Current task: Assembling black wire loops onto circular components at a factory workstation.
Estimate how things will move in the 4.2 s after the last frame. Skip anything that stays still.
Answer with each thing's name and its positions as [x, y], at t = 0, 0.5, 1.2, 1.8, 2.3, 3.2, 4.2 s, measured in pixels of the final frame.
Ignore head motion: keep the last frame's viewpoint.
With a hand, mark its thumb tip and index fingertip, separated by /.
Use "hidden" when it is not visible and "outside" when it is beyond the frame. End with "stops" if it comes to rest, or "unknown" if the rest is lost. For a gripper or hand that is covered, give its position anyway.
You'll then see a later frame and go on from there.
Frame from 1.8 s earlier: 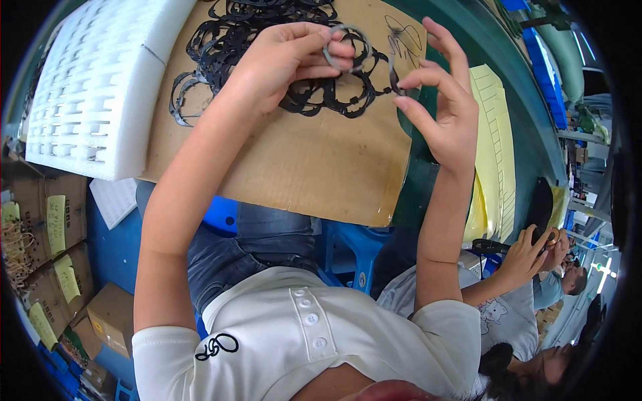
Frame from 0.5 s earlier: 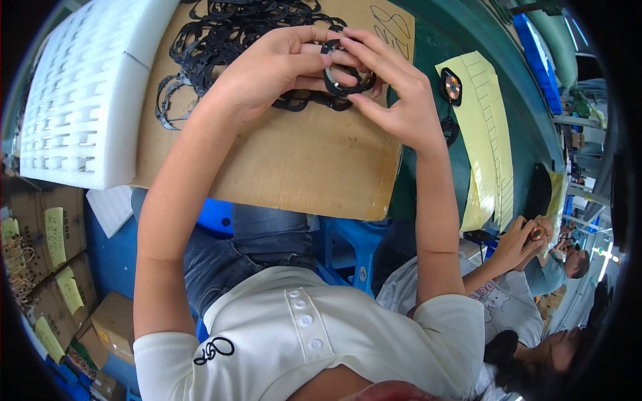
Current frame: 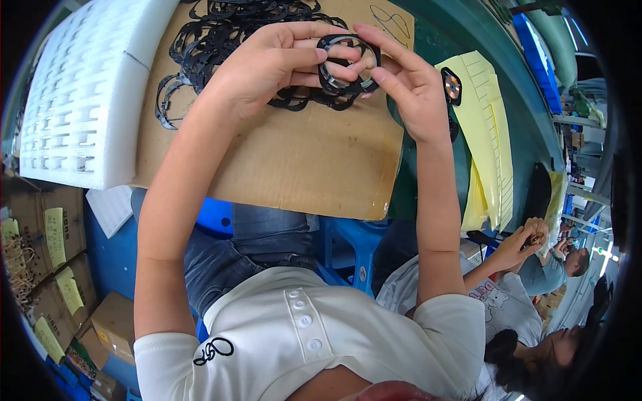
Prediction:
grey metal ring: [348, 66] [351, 67] [353, 60] [359, 50] [364, 51] [455, 86] [444, 86]
black plastic loop frame: [348, 64] [350, 66] [353, 59] [359, 50] [363, 50] [455, 86] [444, 86]
left hand: [326, 56]/[343, 36] [341, 54]/[357, 34] [341, 51]/[356, 28] [348, 74]/[355, 27] [346, 72]/[358, 27] [453, 88]/[460, 73] [434, 89]/[439, 70]
right hand: [365, 79]/[361, 34] [381, 65]/[374, 55] [382, 63]/[375, 56] [384, 66]/[378, 56] [372, 72]/[371, 56] [468, 93]/[464, 92] [458, 91]/[453, 91]

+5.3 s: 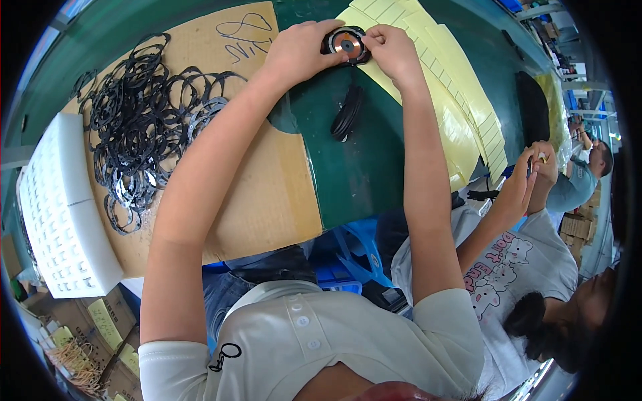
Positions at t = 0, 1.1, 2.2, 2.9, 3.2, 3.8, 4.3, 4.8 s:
grey metal ring: [346, 45] [328, 25] outside hidden hidden hidden hidden hidden
black plastic loop frame: [346, 45] [328, 25] outside hidden hidden hidden hidden hidden
black copper-coil charger with cable: [346, 46] [325, 25] outside hidden hidden hidden hidden hidden
grey metal ring: hidden hidden [87, 265] [66, 280] [52, 242] [138, 103] [177, 117] [227, 137]
black plastic loop frame: hidden hidden hidden hidden hidden [241, 135] [251, 123] [235, 132]
left hand: [343, 56]/[333, 30] [315, 39]/[293, 29] [85, 274]/[84, 267] [64, 287]/[63, 280] [63, 261]/[55, 245] [122, 118]/[134, 92] [159, 122]/[175, 101] [207, 132]/[226, 115]
right hand: [367, 43]/[366, 44] [330, 46]/[315, 27] outside [241, 66]/[233, 59] [243, 88]/[240, 78] [237, 142]/[235, 132] [260, 98]/[239, 82] [240, 113]/[227, 110]

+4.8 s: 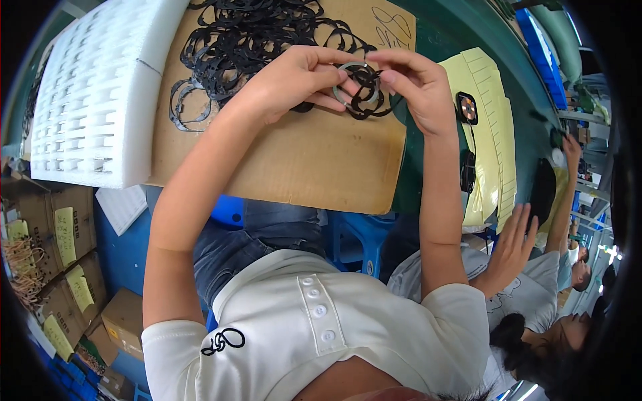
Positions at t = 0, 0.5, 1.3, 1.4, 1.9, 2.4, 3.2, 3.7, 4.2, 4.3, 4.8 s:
grey metal ring: [356, 85] [368, 92] [366, 69] [365, 69] [363, 56] [365, 47] [367, 50] [377, 51] [473, 92] [479, 102] [470, 108]
black plastic loop frame: [369, 85] [377, 93] [367, 66] [367, 67] [365, 53] [368, 45] [375, 49] [398, 51] [480, 95] [484, 104] [475, 110]
left hand: [347, 72]/[358, 70] [358, 91]/[369, 82] [345, 65]/[356, 59] [344, 65]/[355, 60] [351, 51]/[353, 32] [352, 62]/[350, 27] [343, 72]/[347, 31] [341, 71]/[347, 30] [448, 96]/[455, 72] [455, 100]/[458, 82] [449, 95]/[453, 84]
right hand: [381, 75]/[375, 66] [360, 77]/[360, 69] [387, 68]/[380, 59] [386, 68]/[380, 59] [380, 72]/[375, 59] [382, 67]/[381, 45] [365, 76]/[367, 60] [375, 65]/[372, 58] [471, 98]/[464, 93] [478, 105]/[472, 103] [472, 107]/[468, 109]

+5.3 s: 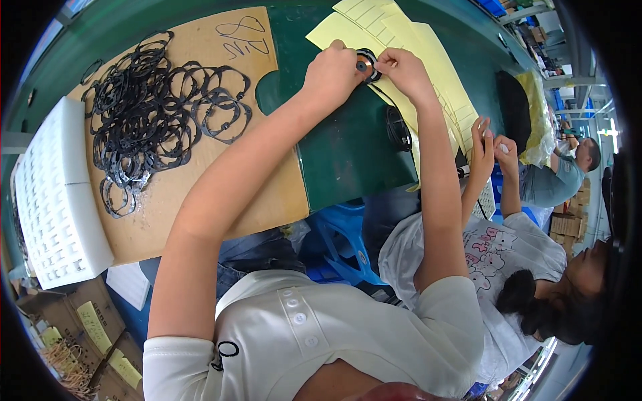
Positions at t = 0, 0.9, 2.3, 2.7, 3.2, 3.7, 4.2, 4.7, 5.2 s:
grey metal ring: [365, 66] [313, 37] [107, 32] [107, 32] hidden hidden hidden hidden hidden
black plastic loop frame: [365, 66] [313, 37] [107, 32] [107, 32] hidden hidden hidden hidden hidden
black copper-coil charger with cable: [365, 66] [319, 36] [107, 32] [107, 32] hidden hidden hidden hidden hidden
grey metal ring: hidden hidden [81, 253] [76, 259] [107, 199] [146, 142] [169, 133] [189, 128] [194, 129]
black plastic loop frame: hidden hidden hidden [181, 111] [201, 62] [204, 67] [191, 88] [195, 117] [213, 116]
left hand: [359, 74]/[349, 66] [280, 65]/[268, 46] [80, 258]/[76, 258] [72, 262]/[70, 264] [92, 206]/[96, 203] [138, 145]/[140, 131] [143, 131]/[152, 114] [160, 134]/[172, 115] [169, 144]/[178, 118]
right hand: [378, 70]/[379, 67] [337, 49]/[323, 33] [175, 109]/[164, 106] [177, 122]/[173, 118] [229, 47]/[224, 52] [234, 51]/[229, 54] [214, 72]/[210, 64] [203, 85]/[195, 73] [203, 93]/[194, 83]

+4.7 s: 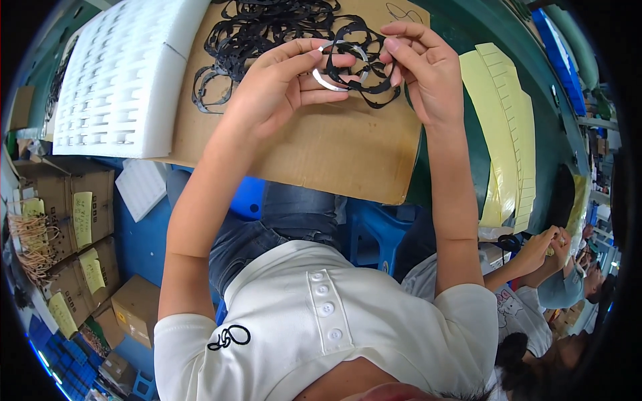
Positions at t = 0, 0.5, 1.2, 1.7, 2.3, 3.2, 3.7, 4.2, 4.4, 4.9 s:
grey metal ring: [341, 66] [347, 69] [357, 83] [346, 69] [345, 63] [337, 72] [333, 91] [329, 79] [332, 83] [325, 76]
black plastic loop frame: [359, 60] [376, 70] [358, 83] [343, 69] [343, 64] [335, 72] [332, 93] [329, 81] [332, 83] [325, 77]
left hand: [315, 53]/[329, 45] [323, 67]/[335, 51] [328, 70]/[346, 62] [316, 60]/[324, 46] [315, 59]/[324, 40] [316, 61]/[323, 61] [327, 60]/[324, 81] [325, 59]/[330, 78] [324, 63]/[331, 78] [303, 55]/[318, 71]
right hand: [388, 40]/[380, 26] [382, 46]/[373, 33] [365, 60]/[361, 53] [367, 62]/[365, 55] [367, 72]/[366, 63] [358, 84]/[369, 75] [353, 104]/[360, 91] [350, 86]/[356, 73] [349, 87]/[355, 74] [339, 89]/[341, 80]

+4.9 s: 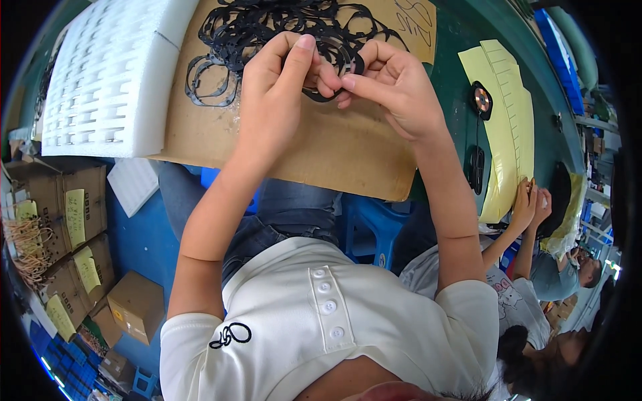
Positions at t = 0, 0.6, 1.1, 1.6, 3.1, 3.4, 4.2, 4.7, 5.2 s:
grey metal ring: [329, 68] [327, 59] [320, 60] [321, 60] [334, 62] [336, 65] [332, 50] [329, 45] [338, 49]
black plastic loop frame: [329, 69] [328, 59] [322, 61] [323, 61] [334, 63] [336, 66] [332, 50] [329, 46] [336, 49]
left hand: [307, 45]/[322, 62] [309, 38]/[333, 53] [295, 38]/[333, 40] [302, 42]/[332, 44] [306, 43]/[336, 47] [311, 46]/[334, 49] [314, 79]/[300, 29] [313, 72]/[299, 25] [317, 65]/[311, 26]
right hand: [343, 82]/[346, 73] [344, 64]/[347, 54] [361, 56]/[347, 44] [357, 60]/[343, 44] [374, 53]/[363, 54] [368, 58]/[360, 63] [350, 71]/[352, 55] [357, 64]/[350, 40] [368, 54]/[359, 39]

